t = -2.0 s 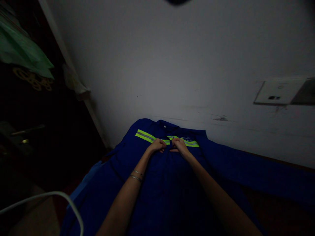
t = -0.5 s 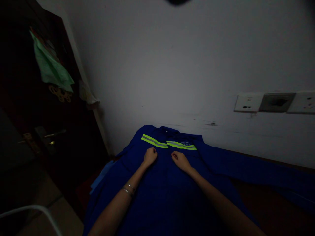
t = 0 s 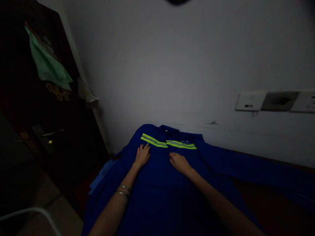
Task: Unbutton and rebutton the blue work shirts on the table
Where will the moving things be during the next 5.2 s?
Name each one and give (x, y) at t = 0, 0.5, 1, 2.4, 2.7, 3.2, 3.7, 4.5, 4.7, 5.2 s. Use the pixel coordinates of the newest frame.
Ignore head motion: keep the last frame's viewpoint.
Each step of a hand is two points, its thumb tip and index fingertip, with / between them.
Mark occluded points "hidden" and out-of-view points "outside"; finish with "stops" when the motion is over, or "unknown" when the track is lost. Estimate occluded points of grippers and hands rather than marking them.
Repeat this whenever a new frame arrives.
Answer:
blue work shirt with reflective stripes: (165, 186) (164, 184) (164, 183) (163, 176) stops
left hand: (148, 153)/(151, 148) (152, 152)/(153, 148) (153, 151)/(153, 152) (154, 137)/(153, 141) (156, 138)/(156, 142) (154, 135)/(154, 144) (157, 141)/(152, 140) (157, 145)/(154, 145) stops
right hand: (171, 159)/(170, 158) (168, 151)/(165, 151) (159, 149)/(157, 148) (154, 143)/(157, 140) (156, 142)/(156, 138) (160, 141)/(159, 140) (161, 140)/(159, 142) (157, 143)/(158, 144) stops

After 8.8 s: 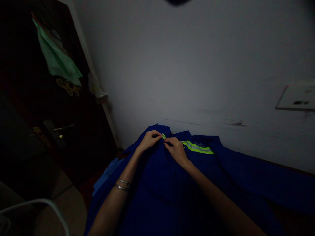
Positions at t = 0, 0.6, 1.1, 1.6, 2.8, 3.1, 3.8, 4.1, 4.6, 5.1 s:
left hand: (162, 136)/(163, 136) (162, 141)/(165, 139) (164, 141)/(166, 140) (164, 139)/(164, 138) (162, 142)/(163, 143) (162, 142)/(163, 144) (161, 143)/(162, 144) (161, 145)/(161, 146) (160, 155)/(163, 150) (163, 137)/(157, 145)
right hand: (165, 144)/(163, 142) (166, 141)/(166, 140) (166, 142)/(167, 139) (167, 143)/(167, 137) (166, 141)/(166, 139) (166, 142)/(166, 141) (170, 141)/(171, 140) (170, 139)/(171, 137) (170, 137)/(170, 136) (179, 131)/(177, 132)

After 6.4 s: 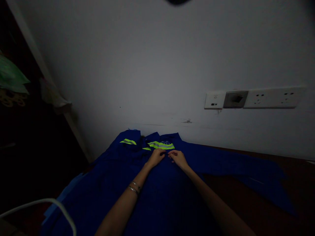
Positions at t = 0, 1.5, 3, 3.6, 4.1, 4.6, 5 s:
blue work shirt with reflective stripes: (143, 186) (139, 187) (141, 192) stops
left hand: (164, 155)/(167, 152) (159, 155)/(162, 154) (165, 158)/(162, 160) (166, 158)/(165, 161) (163, 158)/(159, 159) (164, 154)/(160, 155) (163, 154)/(160, 156)
right hand: (170, 154)/(168, 154) (163, 157)/(161, 154) (165, 157)/(164, 155) stops

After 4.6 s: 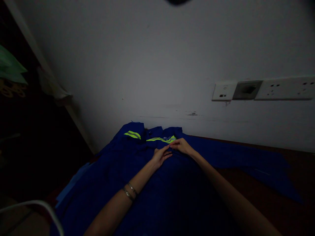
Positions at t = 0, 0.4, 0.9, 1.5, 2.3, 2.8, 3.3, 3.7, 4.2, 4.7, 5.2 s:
left hand: (169, 146)/(165, 147) (168, 146)/(165, 148) (167, 145)/(163, 149) (168, 143)/(165, 149) (167, 143)/(163, 148) (166, 144)/(163, 149) (164, 141)/(165, 146) (162, 142)/(166, 143) (162, 143)/(168, 139) (167, 145)/(169, 145) (167, 145)/(169, 146)

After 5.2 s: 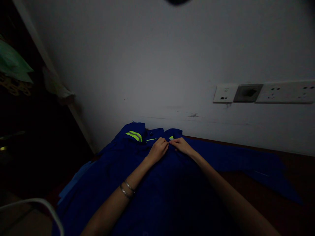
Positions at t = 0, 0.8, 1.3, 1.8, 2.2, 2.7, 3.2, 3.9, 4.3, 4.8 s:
blue work shirt with reflective stripes: (147, 182) (147, 183) (147, 183) (147, 183) (147, 183) (147, 183) (147, 183) (147, 184) (146, 187) (143, 194)
left hand: (168, 146)/(170, 146) (169, 147)/(168, 149) (170, 143)/(169, 147) (170, 144)/(169, 146) (169, 146)/(168, 147) (169, 146)/(170, 148) (171, 145)/(169, 148) (166, 145)/(166, 147) (147, 151)/(146, 152) (149, 157)/(150, 158)
right hand: (170, 142)/(172, 148) (170, 141)/(171, 146) (170, 139)/(171, 144) (170, 140)/(171, 144) (170, 140)/(171, 145) (170, 142)/(170, 144) (171, 142)/(170, 141) (175, 139)/(172, 138) (162, 158)/(159, 155) (162, 162)/(159, 158)

